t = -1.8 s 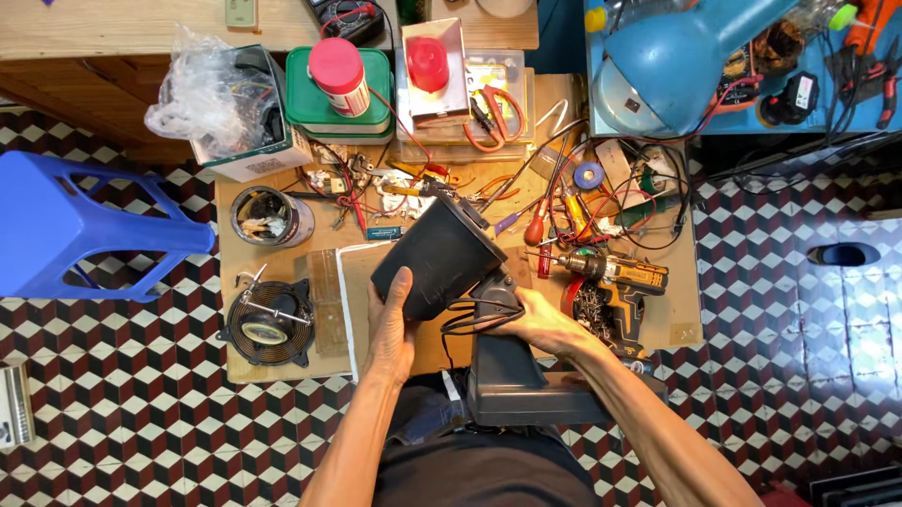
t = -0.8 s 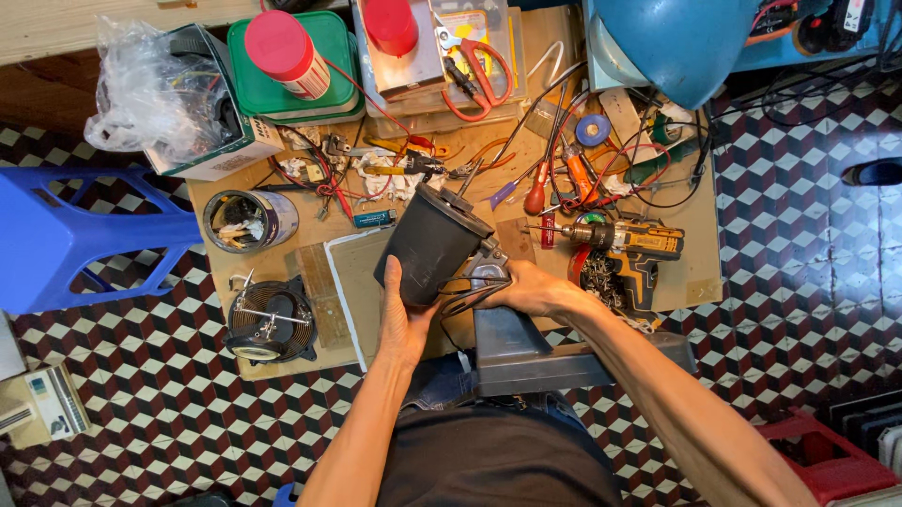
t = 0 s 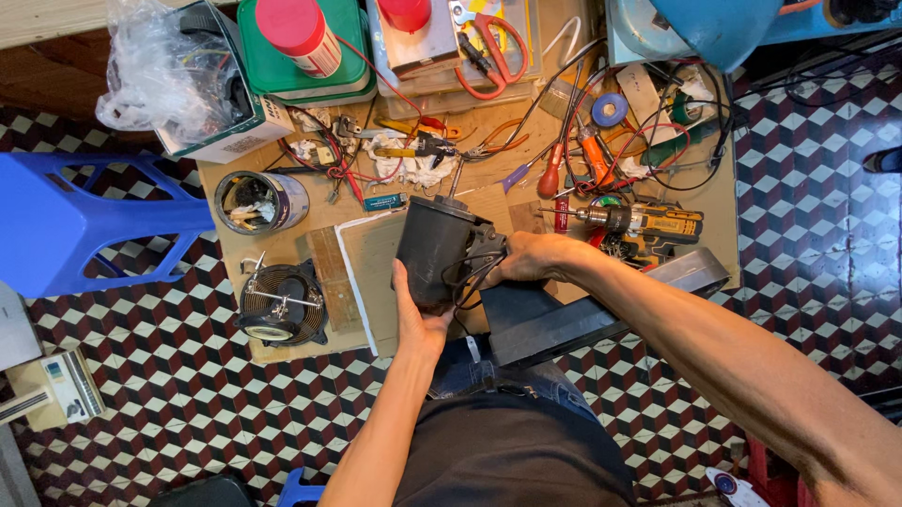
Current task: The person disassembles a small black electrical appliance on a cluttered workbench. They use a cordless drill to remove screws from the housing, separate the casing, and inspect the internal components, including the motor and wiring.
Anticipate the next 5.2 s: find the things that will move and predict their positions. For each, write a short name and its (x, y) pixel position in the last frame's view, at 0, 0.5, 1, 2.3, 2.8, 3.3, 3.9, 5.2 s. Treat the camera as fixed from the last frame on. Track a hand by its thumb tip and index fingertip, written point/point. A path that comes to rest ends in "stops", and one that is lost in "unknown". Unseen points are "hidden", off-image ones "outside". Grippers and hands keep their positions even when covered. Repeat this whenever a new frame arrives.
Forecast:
black electric fan body with motor: (493, 279) (500, 278) (493, 267) (494, 278) (541, 257) (624, 289) (684, 324) (636, 340)
black vented motor cover: (431, 256) (435, 254) (427, 249) (431, 267) (489, 204) (586, 244) (690, 259) (642, 276)
open tin can of scraps: (259, 201) (259, 201) (259, 201) (259, 201) (259, 201) (305, 189) (460, 156) (484, 142)
left hand: (397, 267)/(415, 265) (399, 266)/(419, 260) (379, 233)/(413, 223) (380, 244)/(407, 221) (426, 217)/(436, 218) (333, 206)/(280, 154) (476, 196)/(468, 130) (492, 160)/(476, 99)
right hand: (487, 284)/(505, 279) (487, 285)/(506, 266) (479, 285)/(496, 249) (485, 302)/(499, 266) (547, 233)/(546, 215) (643, 277)/(630, 261) (683, 323)/(659, 305) (657, 341)/(622, 322)

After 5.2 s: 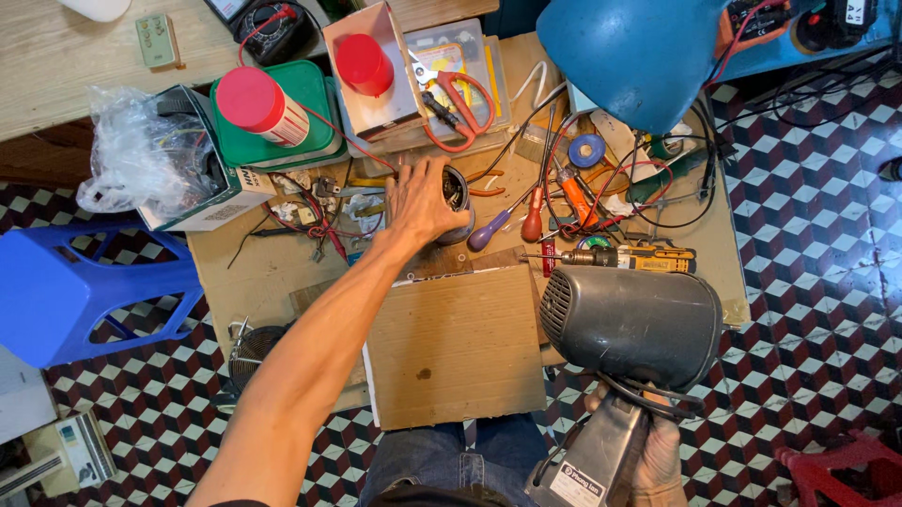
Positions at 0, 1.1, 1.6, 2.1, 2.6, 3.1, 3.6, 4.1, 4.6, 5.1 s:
black electric fan body with motor: (627, 394) (526, 359) (415, 428) (431, 390) (412, 361) (428, 330) (451, 328) (460, 316) (443, 305) (451, 289)
black vented motor cover: (627, 324) (498, 290) (366, 400) (368, 374) (385, 355) (416, 345) (426, 356) (430, 350) (426, 342) (426, 333)
open tin can of scraps: (447, 201) (421, 316) (416, 289) stops
left hand: (462, 215)/(442, 158) (435, 331)/(374, 270) (460, 430)/(338, 375) (499, 367)/(391, 329) (374, 367)/(355, 337) (432, 286)/(420, 280) (430, 274)/(423, 268) (431, 280)/(424, 272) (432, 253)/(426, 250) (482, 264)/(477, 258)
right hand: (649, 396)/(611, 374) (588, 333)/(548, 337) (501, 356)/(481, 380) (513, 313)/(505, 319) (535, 353)/(508, 314) (572, 330)/(540, 306) (562, 344)/(546, 324) (546, 369)/(522, 322) (544, 352)/(512, 322) (540, 353)/(509, 315)

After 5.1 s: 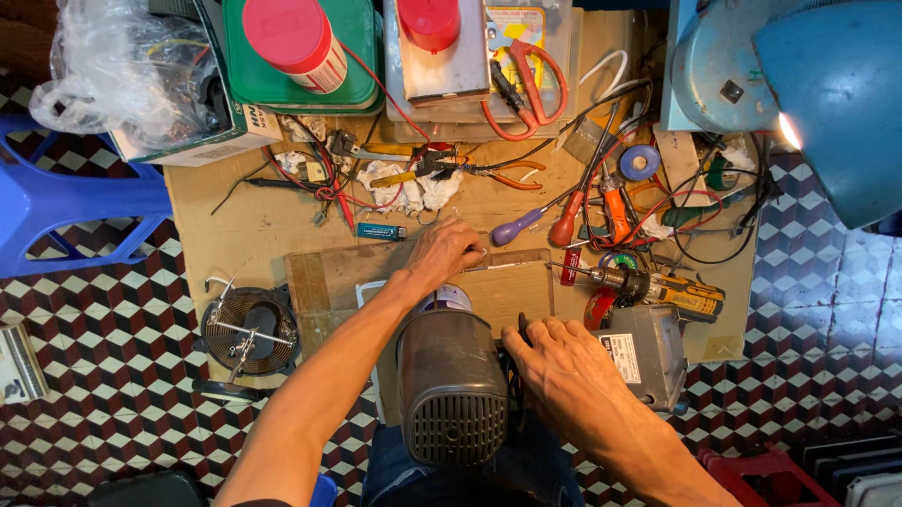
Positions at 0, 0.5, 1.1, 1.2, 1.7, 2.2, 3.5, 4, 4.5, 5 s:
black electric fan body with motor: (514, 377) (522, 372) (502, 383) (506, 401) stops
black vented motor cover: (451, 387) (456, 389) (442, 380) (433, 372) stops
white jar with red label: (316, 65) (316, 65) (316, 65) (316, 65) (316, 65) (327, 75) (402, 153) (412, 136) (407, 158) (408, 156)
red jar lid: (286, 28) (286, 28) (286, 28) (286, 28) (286, 28) (321, 32) (469, 164) (461, 232) (454, 223) (451, 223)
left hand: (481, 257)/(477, 249) (488, 246)/(494, 220) (506, 223)/(505, 220) (500, 212)/(496, 207) (410, 165)/(413, 158) (324, 150)/(338, 147) (352, 103)/(374, 100) (347, 97)/(366, 78) (404, 141)/(407, 118) (402, 140)/(398, 123)
right hand: (534, 375)/(511, 329) (523, 370)/(508, 330) (533, 345)/(523, 298) (532, 323)/(526, 276) (431, 136)/(433, 79) (337, 80)/outside (483, 202)/(448, 85) (448, 230)/(450, 154) (449, 224)/(456, 162) (445, 223)/(455, 162)

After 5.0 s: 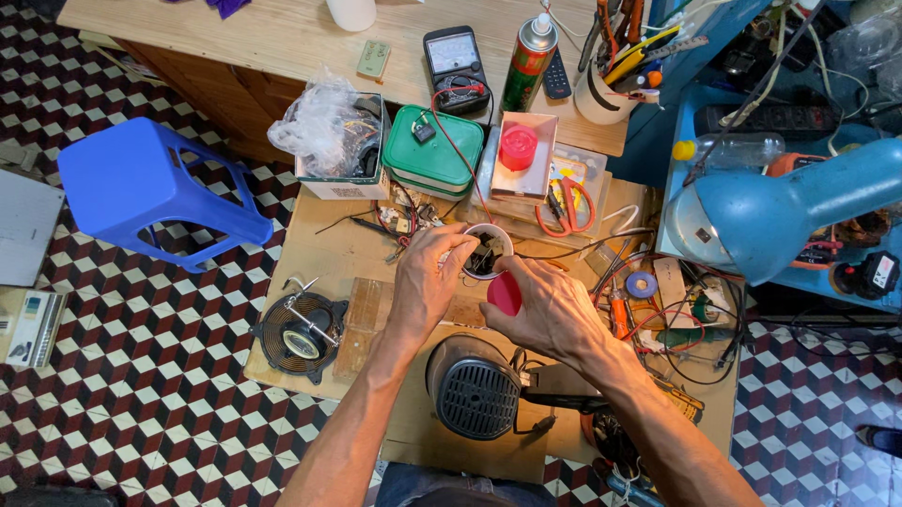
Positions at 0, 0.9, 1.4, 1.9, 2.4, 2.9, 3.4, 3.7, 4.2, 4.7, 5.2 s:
black electric fan body with motor: (538, 387) (538, 387) (538, 387) (538, 387) (538, 387) (538, 387) (538, 387) (538, 387) (538, 387) (592, 377) (591, 359)
black vented motor cover: (474, 389) (474, 389) (474, 389) (474, 389) (474, 389) (474, 389) (474, 389) (474, 389) (479, 356) (488, 348) (523, 361)
white jar with red label: (483, 252) (483, 258) (476, 267) (480, 305) (501, 227) (454, 179) (475, 148) stops
red jar lid: (505, 294) (525, 299) (497, 244) (514, 265) (521, 203) (457, 158) (477, 130) stops
yellow and black cordless drill: (679, 401) (679, 401) (679, 401) (679, 401) (679, 401) (679, 401) (679, 401) (695, 397) (869, 468) outside outside
left hand: (470, 247)/(470, 236) (471, 296)/(460, 219) (519, 300)/(492, 226) (500, 273)/(558, 285) (517, 264)/(511, 209) (477, 189)/(427, 161) (421, 252)/(383, 213) (465, 397)/(422, 298) (455, 363)/(414, 275) (483, 361)/(457, 271) (544, 395)/(524, 304)
right hand: (486, 310)/(502, 271) (506, 319)/(511, 276) (501, 253)/(507, 198) (545, 262)/(514, 228) (518, 210)/(532, 208) (846, 443)/(847, 424) (648, 436)/(650, 440) (618, 381)/(614, 378) (727, 396)/(733, 383) (795, 472)/(817, 440) (683, 500)/(696, 452)

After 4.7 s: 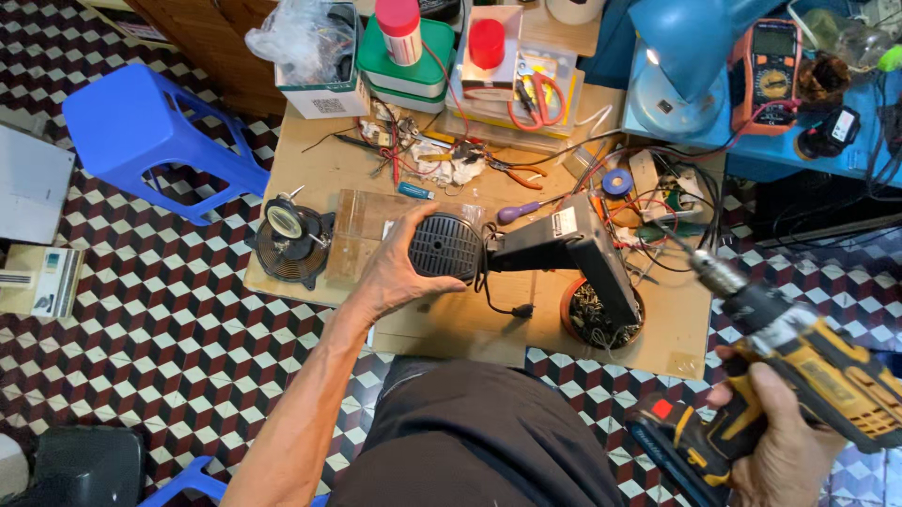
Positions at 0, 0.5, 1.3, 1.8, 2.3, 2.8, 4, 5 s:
black electric fan body with motor: (533, 248) (554, 249) (576, 256) (596, 237) (552, 271) (559, 274) (563, 284) (604, 280)
black vented motor cover: (447, 248) (492, 264) (494, 281) (514, 271) (520, 267) (525, 273) (535, 276) (511, 290)
yellow and black cordless drill: (810, 369) (613, 304) (525, 255) (538, 253) (545, 237) (552, 244) (568, 268) outside
left hand: (461, 289)/(432, 204) (519, 316)/(497, 229) (516, 337)/(498, 247) (547, 329)/(522, 235) (555, 326)/(531, 228) (558, 321)/(540, 237) (566, 324)/(543, 236) (517, 325)/(507, 244)
right hand: (757, 362)/(781, 333) (641, 386)/(656, 344) (609, 366)/(582, 253) (577, 344)/(581, 296) (580, 326)/(578, 284) (577, 331)/(561, 286) (563, 329)/(594, 231) (853, 437)/(860, 424)

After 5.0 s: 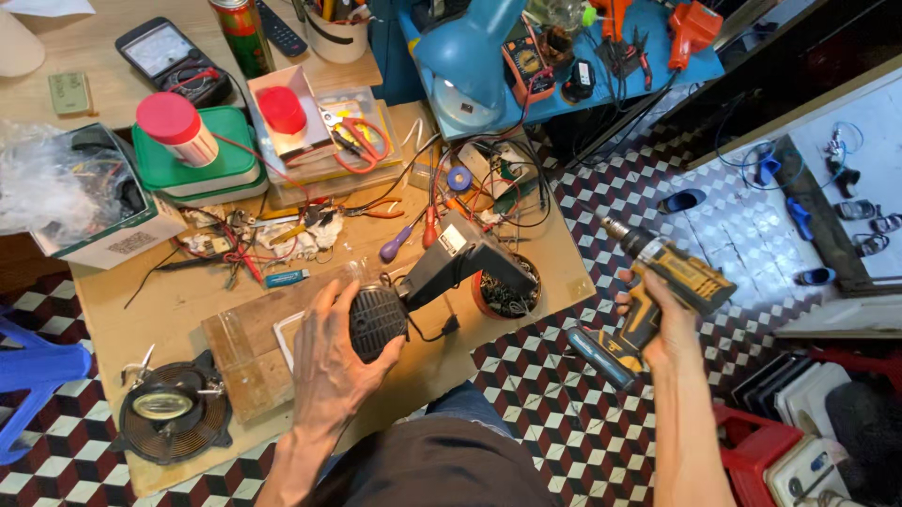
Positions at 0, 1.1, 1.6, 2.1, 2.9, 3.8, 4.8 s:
black electric fan body with motor: (437, 275) (359, 287) (368, 280) (383, 295) (428, 308) (422, 307) (438, 275)
black vented motor cover: (375, 321) (298, 320) (275, 306) (146, 267) (137, 265) (148, 286) (148, 286)
yellow and black cordless drill: (676, 277) (519, 243) stops
left hand: (400, 344)/(350, 282) (330, 369)/(263, 304) (347, 339)/(266, 263) (235, 274)/(112, 255) (208, 255)/(108, 269) (350, 353)/(318, 299) (388, 268)/(358, 244)
right hand: (647, 276)/(646, 265) (390, 309)/(379, 263) (407, 293)/(387, 268) (425, 297)/(407, 265) (464, 324)/(466, 294) (462, 324)/(464, 295) (461, 311)/(464, 302)

